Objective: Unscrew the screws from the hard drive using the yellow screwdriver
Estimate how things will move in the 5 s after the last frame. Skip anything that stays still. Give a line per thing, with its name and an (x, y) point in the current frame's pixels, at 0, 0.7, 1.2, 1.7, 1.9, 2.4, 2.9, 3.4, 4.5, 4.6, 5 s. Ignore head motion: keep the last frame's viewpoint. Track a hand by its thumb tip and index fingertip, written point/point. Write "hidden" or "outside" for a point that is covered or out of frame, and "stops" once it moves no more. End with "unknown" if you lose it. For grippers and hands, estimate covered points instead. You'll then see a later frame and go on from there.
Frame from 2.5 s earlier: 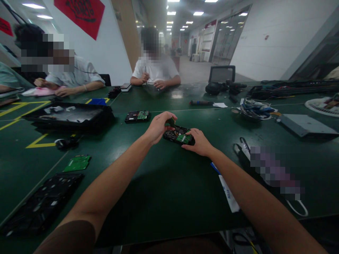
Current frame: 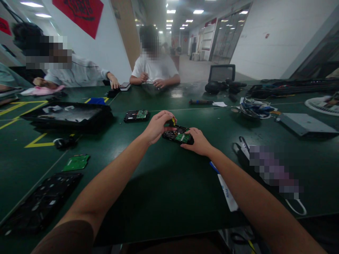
right hand: (183, 145)/(185, 134) (185, 138)/(185, 133) (187, 135)/(190, 129) (200, 131)/(196, 127) (205, 134)/(201, 126) (210, 125)/(207, 127) (199, 135)/(201, 135) (200, 134)/(200, 134) (200, 133)/(200, 134) (200, 133)/(200, 134) (203, 132)/(203, 133)

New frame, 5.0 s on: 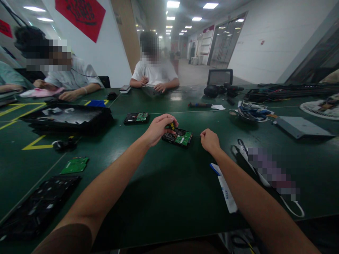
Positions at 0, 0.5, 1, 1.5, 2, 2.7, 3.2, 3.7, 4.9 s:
right hand: (202, 134)/(201, 135) (205, 131)/(203, 132) (188, 138)/(187, 136) stops

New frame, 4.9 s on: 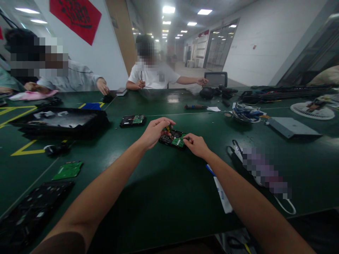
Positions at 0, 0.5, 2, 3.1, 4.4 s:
left hand: (170, 122)/(173, 124) (170, 122)/(173, 124) (170, 122)/(173, 123) (166, 118)/(170, 117) (169, 124)/(169, 116)

